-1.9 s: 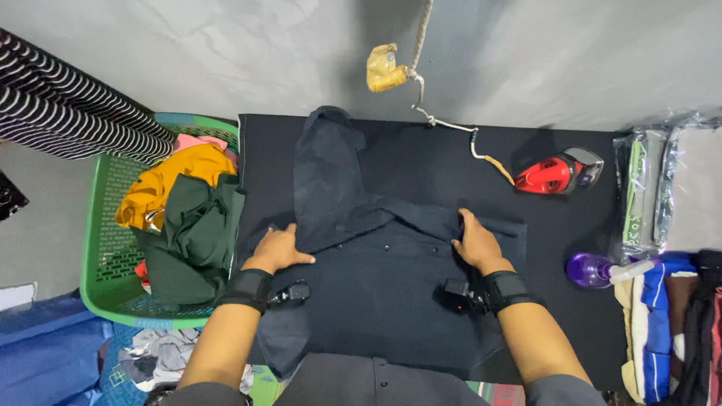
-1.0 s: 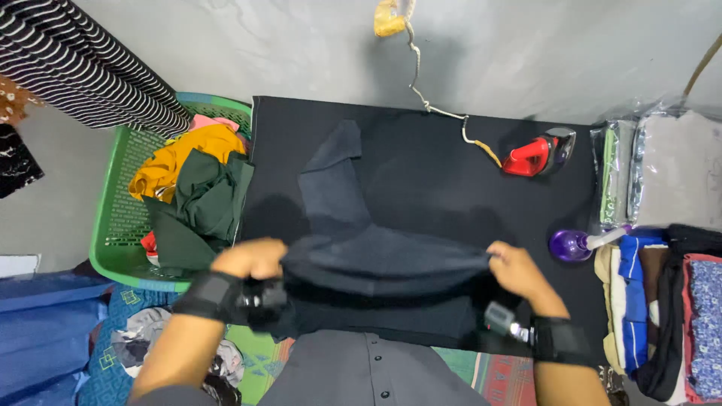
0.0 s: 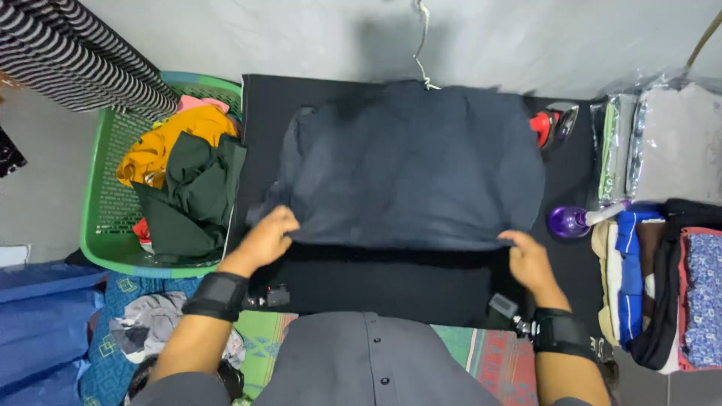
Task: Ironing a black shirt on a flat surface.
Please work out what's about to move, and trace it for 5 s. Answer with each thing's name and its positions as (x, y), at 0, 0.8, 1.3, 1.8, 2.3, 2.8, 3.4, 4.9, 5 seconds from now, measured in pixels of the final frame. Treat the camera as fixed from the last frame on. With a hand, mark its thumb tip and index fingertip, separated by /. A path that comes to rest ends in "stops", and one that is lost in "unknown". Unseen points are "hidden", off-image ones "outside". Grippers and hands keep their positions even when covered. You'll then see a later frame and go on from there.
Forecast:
black long-sleeved shirt: (406, 169) (381, 248) (380, 245) (382, 235) (377, 235) (382, 225) (378, 221) (377, 221) (372, 211)
left hand: (285, 238)/(296, 228) (284, 203)/(277, 192) (284, 179)/(284, 169) (291, 138)/(275, 110) (290, 171)/(286, 173) (300, 141)/(293, 135) (328, 260)/(319, 252) (320, 124)/(300, 117) (312, 111)/(299, 109)
right hand: (517, 248)/(503, 234) (468, 233)/(469, 224) (457, 200)/(471, 172) (479, 189)/(490, 176) (468, 185)/(473, 180) (493, 172)/(498, 164) (419, 190)/(453, 167) (449, 159)/(452, 159) (452, 154)/(458, 153)

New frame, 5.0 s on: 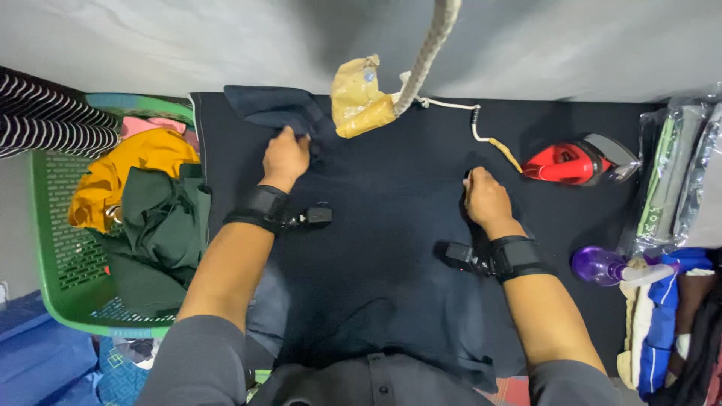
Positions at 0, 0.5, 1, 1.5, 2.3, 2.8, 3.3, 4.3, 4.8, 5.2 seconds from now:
black long-sleeved shirt: (378, 248) (377, 249) (381, 246) (386, 268) (401, 262) (395, 267) (398, 270) (394, 267) (403, 258) (408, 262)
left hand: (309, 140)/(294, 137) (315, 172)/(290, 149) (282, 190)/(263, 190) (278, 234)/(257, 219) (358, 329)/(352, 320) (286, 389)/(280, 383) (267, 266)/(254, 249) (286, 253)/(278, 242) (355, 289)/(355, 265) (388, 293)/(388, 272)
right hand: (465, 183)/(471, 181) (475, 179)/(481, 171) (493, 207)/(505, 192) (529, 254)/(542, 248) (514, 312)/(537, 308) (521, 308)/(538, 304) (519, 316)/(539, 314) (513, 322)/(544, 315) (540, 332)/(548, 332) (545, 302)/(554, 298)

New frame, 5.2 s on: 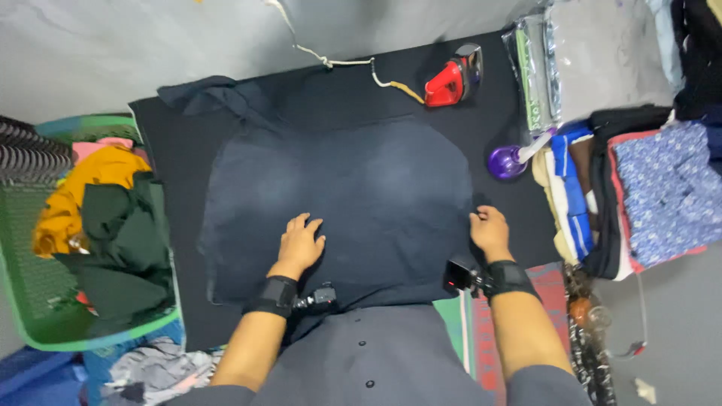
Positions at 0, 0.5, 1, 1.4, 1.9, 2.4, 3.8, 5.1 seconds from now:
black long-sleeved shirt: (338, 209) (347, 197) (332, 196) (332, 199) (336, 199) (338, 199) (361, 201) (359, 222)
left hand: (322, 239)/(319, 220) (402, 213)/(400, 195) (407, 222)/(403, 201) (407, 224)/(404, 207) (405, 223)/(403, 208) (404, 220)/(402, 207) (338, 213)/(327, 187) (228, 243)/(218, 248)
right hand: (471, 215)/(480, 210) (459, 203)/(464, 199) (449, 191)/(450, 186) (441, 185)/(445, 187) (451, 183)/(451, 179) (456, 188)/(458, 192) (502, 175)/(507, 166) (410, 193)/(423, 144)

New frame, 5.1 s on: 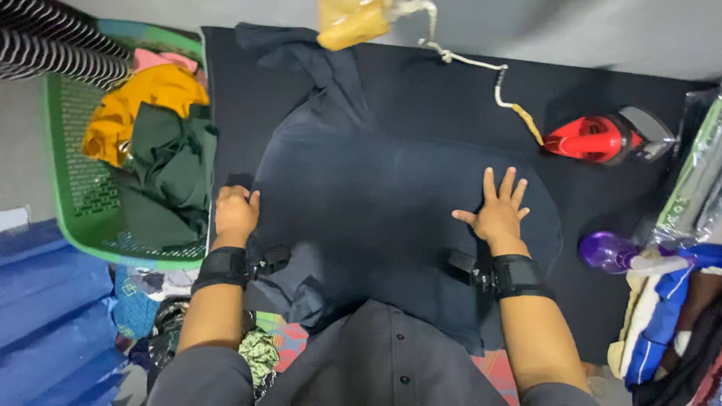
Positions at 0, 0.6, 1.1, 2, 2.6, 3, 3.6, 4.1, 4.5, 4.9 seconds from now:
black long-sleeved shirt: (389, 220) (392, 209) (396, 206) (398, 193) stops
red clothes iron: (604, 138) (604, 138) (604, 138) (604, 138) (604, 138) (622, 108) (561, 177) (510, 184) (532, 213) (552, 216)
left hand: (257, 194)/(246, 196) (354, 235)/(349, 193) (356, 257)/(360, 208) (416, 230)/(426, 192) (397, 190)/(374, 144) (396, 199)/(368, 141) (390, 195)/(374, 144) (385, 192)/(376, 145) stops
right hand: (452, 216)/(489, 168) (483, 226)/(519, 202) (496, 266)/(521, 248) (547, 225)/(557, 224) (530, 184)/(556, 175) (546, 116)/(569, 105) (561, 180)/(555, 178) (507, 167)/(501, 168) (537, 199)/(542, 203) (561, 196)/(563, 206)

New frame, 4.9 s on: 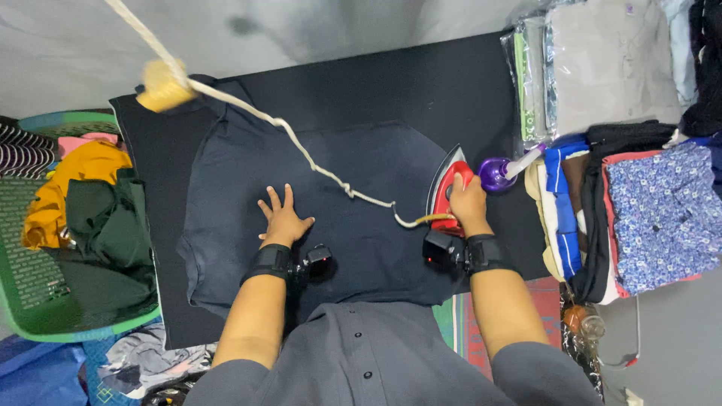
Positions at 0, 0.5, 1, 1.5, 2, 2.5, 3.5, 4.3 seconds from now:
red clothes iron: (451, 192) (455, 215) (431, 218) (413, 162) (411, 203) (381, 156) (356, 165) (335, 205)
left hand: (313, 223)/(287, 186) (313, 223)/(288, 185) (313, 224)/(288, 186) (312, 224)/(286, 185) (311, 224)/(285, 185) (310, 224)/(283, 186) (297, 227)/(277, 189) (276, 222)/(248, 194)
right hand: (456, 173)/(464, 181) (458, 204)/(467, 207) (429, 216)/(439, 208) (411, 149)/(423, 149) (405, 205)/(412, 195) (376, 146)/(389, 145) (349, 158)/(365, 152) (323, 204)/(332, 193)

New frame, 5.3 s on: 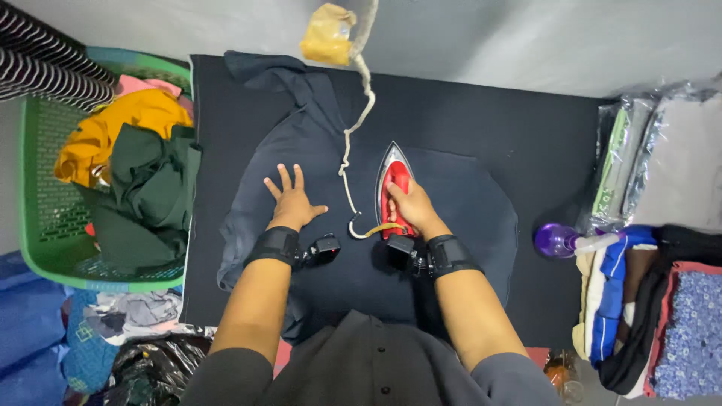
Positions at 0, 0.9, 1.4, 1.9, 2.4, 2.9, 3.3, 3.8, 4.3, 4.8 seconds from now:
black long-sleeved shirt: (361, 226) (361, 226) (361, 226) (361, 226) (361, 226) (361, 226) (365, 224) (373, 217) (365, 210) (365, 206)
red clothes iron: (395, 188) (479, 224) (486, 249) (444, 229) (376, 225) (408, 238) (361, 224) (313, 222) (282, 215) (280, 217)
left hand: (325, 212)/(295, 166) (327, 214)/(301, 180) (328, 253)/(295, 208) (325, 272)/(285, 229) (319, 276)/(284, 233) (319, 276)/(284, 232) (277, 242)/(273, 233) (254, 238)/(245, 247) (249, 239)/(239, 242) (254, 240)/(246, 249)
right hand: (390, 184)/(389, 187) (488, 213)/(488, 217) (487, 249)/(487, 245) (445, 238)/(445, 229) (375, 234)/(375, 227) (409, 251)/(409, 242) (362, 232)/(362, 224) (313, 232)/(318, 222) (280, 222)/(287, 209) (283, 228)/(285, 219)

